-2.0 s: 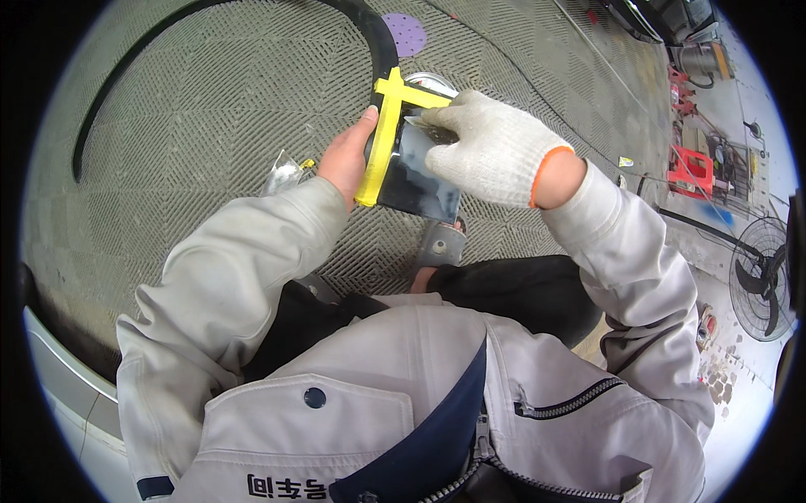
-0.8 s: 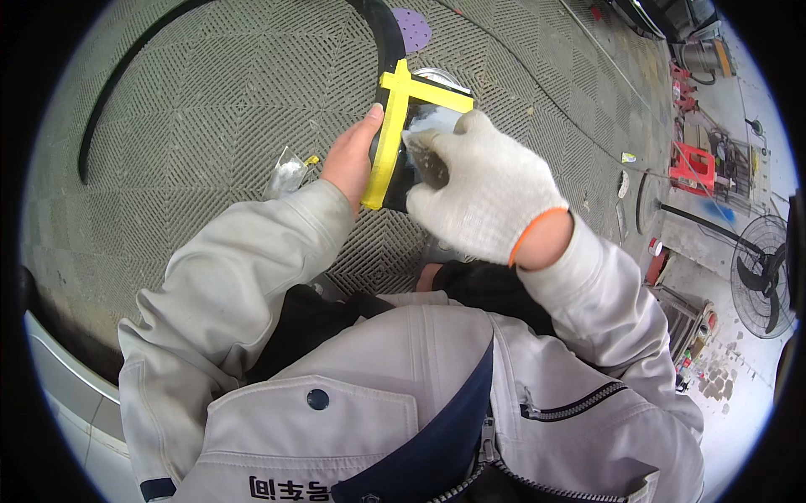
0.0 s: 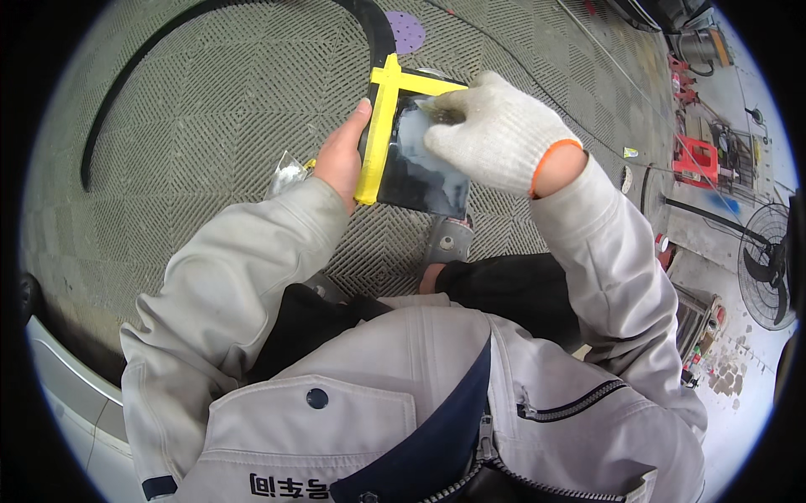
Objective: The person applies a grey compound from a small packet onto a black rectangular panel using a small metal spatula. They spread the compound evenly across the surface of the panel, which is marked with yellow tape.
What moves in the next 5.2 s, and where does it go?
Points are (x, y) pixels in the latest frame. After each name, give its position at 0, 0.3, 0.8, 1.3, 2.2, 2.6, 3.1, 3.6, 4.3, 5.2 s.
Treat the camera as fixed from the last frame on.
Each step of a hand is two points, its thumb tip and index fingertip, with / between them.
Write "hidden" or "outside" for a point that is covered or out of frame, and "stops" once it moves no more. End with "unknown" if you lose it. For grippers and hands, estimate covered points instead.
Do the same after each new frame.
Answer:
black trim panel with yellow tape: (416, 141) (413, 138) (415, 140) (417, 142) (422, 130) (423, 130) (420, 124) (426, 116) (428, 108) (428, 100)
metal spatula: (441, 112) (421, 176) (482, 123) (460, 110) (448, 205) (484, 95) (463, 142) (456, 206) (483, 168) (483, 186)
left hand: (361, 101)/(388, 116) (361, 103)/(389, 116) (361, 102)/(388, 116) (361, 104)/(388, 115) (370, 86)/(407, 101) (365, 88)/(394, 98) (370, 81)/(394, 96) (372, 68)/(403, 80) (368, 62)/(403, 72) (369, 47)/(407, 59)
right hand: (434, 130)/(444, 118) (431, 207)/(429, 159) (484, 143)/(487, 106) (456, 124)/(457, 114) (455, 232)/(457, 179) (479, 107)/(483, 100) (468, 172)/(470, 129) (457, 240)/(465, 175) (485, 202)/(492, 138) (483, 235)/(497, 158)

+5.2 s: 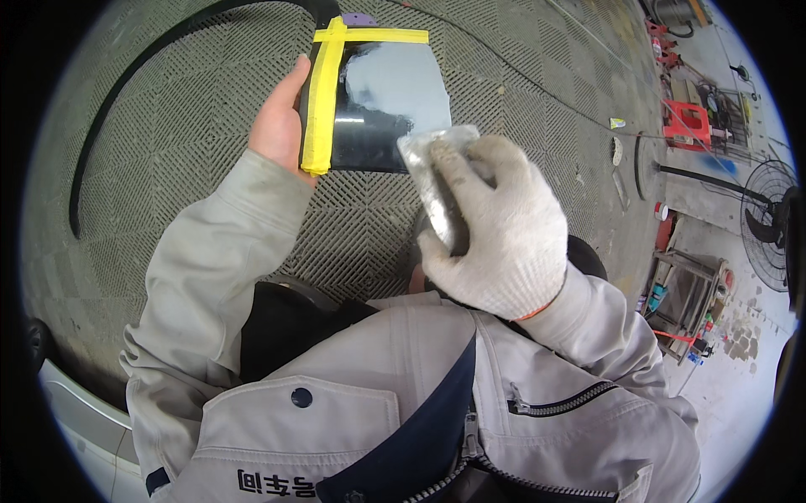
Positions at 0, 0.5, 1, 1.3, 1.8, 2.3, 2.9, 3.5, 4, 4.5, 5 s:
black trim panel with yellow tape: (375, 101) (378, 102) (376, 102) (381, 114) (383, 125) (381, 123) (386, 119) stops
metal spatula: (437, 184) (454, 201) (446, 221) (497, 135) (447, 80) (443, 136) (431, 221) (458, 173) (438, 220) (486, 140) (445, 203)
left hand: (303, 60)/(348, 63) (305, 62)/(349, 64) (303, 61)/(347, 65) (311, 79)/(350, 81) (316, 91)/(351, 95) (321, 87)/(356, 95) (320, 84)/(352, 90) (321, 79)/(351, 87) (312, 73)/(351, 76) (320, 72)/(364, 76) (319, 77)/(354, 81)
right hand: (445, 235)/(448, 152) (459, 250)/(457, 165) (457, 267)/(450, 187) (501, 175)/(491, 107) (451, 97)/(447, 76) (454, 167)/(449, 117) (440, 263)/(435, 195) (462, 212)/(468, 152) (444, 271)/(439, 197) (492, 181)/(490, 111) (457, 247)/(452, 175)

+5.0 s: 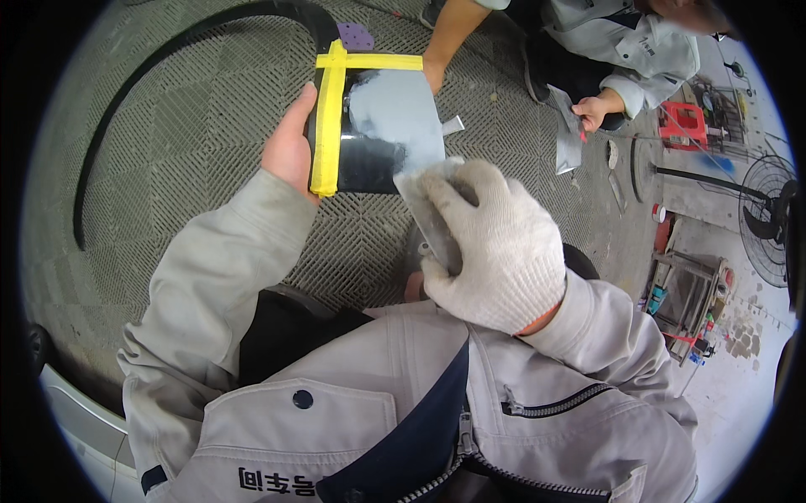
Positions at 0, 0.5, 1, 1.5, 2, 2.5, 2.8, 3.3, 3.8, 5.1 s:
black trim panel with yellow tape: (377, 123) (381, 133) (383, 134) (379, 136) (375, 131) (375, 134) (376, 134) (370, 135) (344, 118) (295, 99)
metal spatula: (432, 211) (456, 99) (436, 88) (435, 174) (432, 236) (448, 93) (443, 104) (435, 191) (529, 185) (423, 119)
left hand: (309, 88)/(344, 91) (312, 101)/(348, 103) (317, 102)/(351, 104) (316, 101)/(352, 106) (305, 99)/(346, 99) (306, 104)/(342, 107) (308, 102)/(344, 105) (301, 103)/(337, 105) (252, 86)/(311, 74) (187, 83)/(240, 76)
right hand: (446, 255)/(439, 183) (457, 122)/(463, 83) (441, 114)/(440, 95) (445, 207)/(443, 151) (449, 280)/(435, 216) (451, 107)/(454, 73) (452, 128)/(452, 87) (453, 232)/(442, 165) (537, 246)/(530, 152) (443, 182)/(403, 85)

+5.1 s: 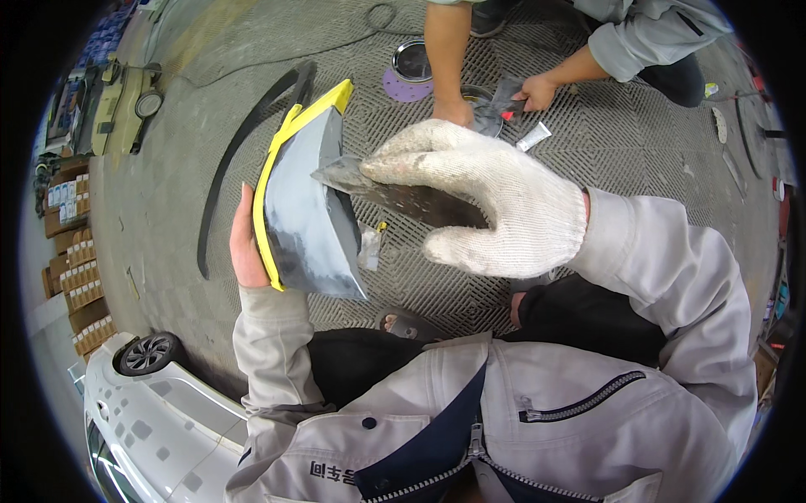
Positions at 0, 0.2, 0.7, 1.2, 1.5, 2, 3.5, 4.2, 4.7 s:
black trim panel with yellow tape: (309, 199) (305, 198) (301, 194) (305, 195) (389, 209) (450, 232) stops
metal spatula: (401, 196) (404, 209) (416, 243) (457, 272) (551, 147) (540, 167) (432, 154) (422, 159) (487, 166)
metal mixing plate with grey compound: (369, 248) (369, 248) (369, 248) (369, 248) (368, 246) (367, 244) (368, 166) (350, 158) (348, 216)
left hand: (244, 190)/(283, 172) (245, 189)/(284, 171) (243, 186)/(279, 171) (242, 185)/(280, 168) (319, 196)/(359, 185) (413, 236)/(415, 235) (376, 186)/(370, 158) (374, 175)/(371, 167) (348, 221)/(339, 220)
right hand: (436, 251)/(374, 169) (450, 261)/(378, 185) (472, 290)/(386, 223) (513, 288)/(434, 252) (567, 201)/(506, 124) (548, 205)/(507, 137) (454, 199)/(424, 135) (449, 184)/(410, 158) (499, 185)/(475, 159)

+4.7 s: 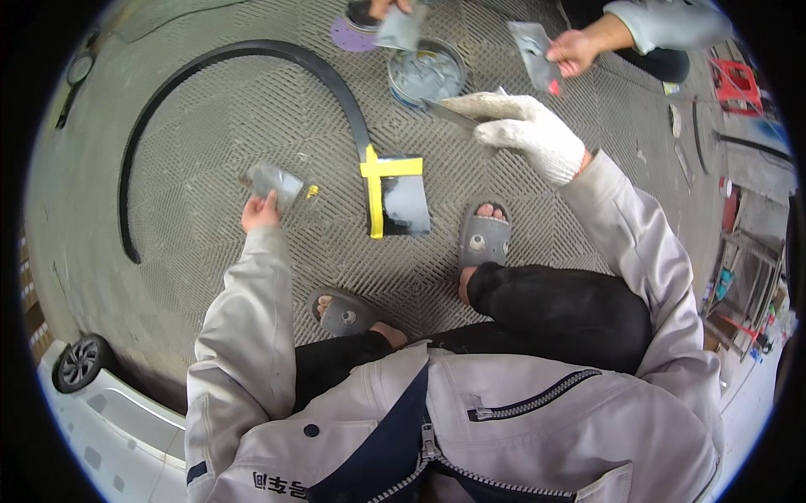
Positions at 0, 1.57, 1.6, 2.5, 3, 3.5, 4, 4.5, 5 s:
black trim panel with yellow tape: (397, 196) (216, 152) (215, 147) (246, 136) (244, 135) (259, 118) (250, 134) (248, 138) (256, 139)
metal spatula: (463, 116) (425, 84) (422, 75) (354, 54) (353, 26) (386, 174) (361, 181) (379, 195) (442, 108)
metal mixing plate with grey compound: (273, 184) (305, 203) stops
left hand: (273, 189)/(264, 188) (150, 129)/(207, 101) (150, 126)/(208, 99) (156, 130)/(218, 97) (155, 133)/(209, 109) (154, 132)/(219, 100) (163, 128)/(238, 93) (169, 127)/(236, 103) (165, 125)/(223, 109)
right hand: (479, 138)/(446, 109) (467, 84)/(370, 24) (458, 77)/(365, 16) (344, 118)/(311, 45) (388, 99)/(328, 54) (405, 236)/(335, 106) (398, 273)/(311, 120) (406, 302)/(328, 139) (459, 156)/(386, 61)

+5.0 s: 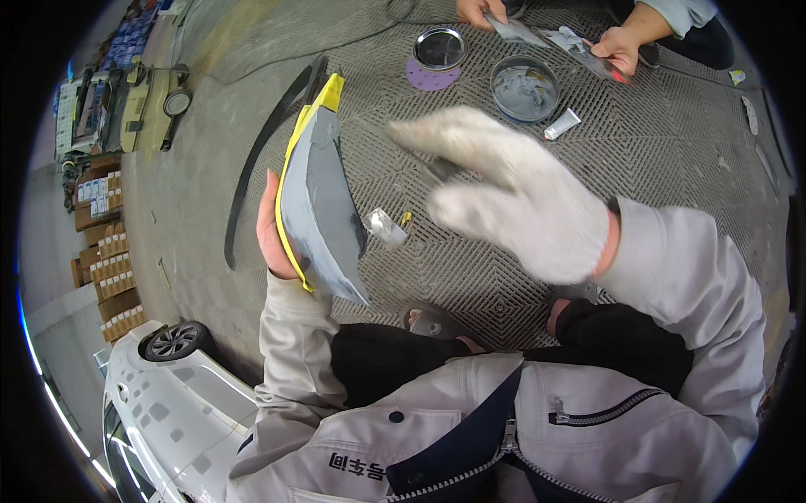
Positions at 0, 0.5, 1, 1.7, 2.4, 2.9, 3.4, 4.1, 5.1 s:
metal spatula: (431, 163) (365, 133) (373, 190) (427, 198) (369, 139) (369, 145) (376, 218) (419, 303) (374, 176)
left hand: (269, 172)/(310, 162) (272, 179)/(319, 157) (278, 177)/(326, 156) (272, 179)/(320, 157) (278, 178)/(327, 154) (279, 177)/(326, 152) (279, 176)/(332, 152) (286, 166)/(320, 164) (275, 173)/(324, 148)
right hand: (420, 202)/(401, 129) (375, 176)/(365, 127) (377, 241)/(356, 153) (431, 253)/(393, 159) (365, 186)/(360, 131) (366, 197)/(364, 120) (386, 268)/(370, 176) (442, 359)/(399, 255) (376, 230)/(354, 153)

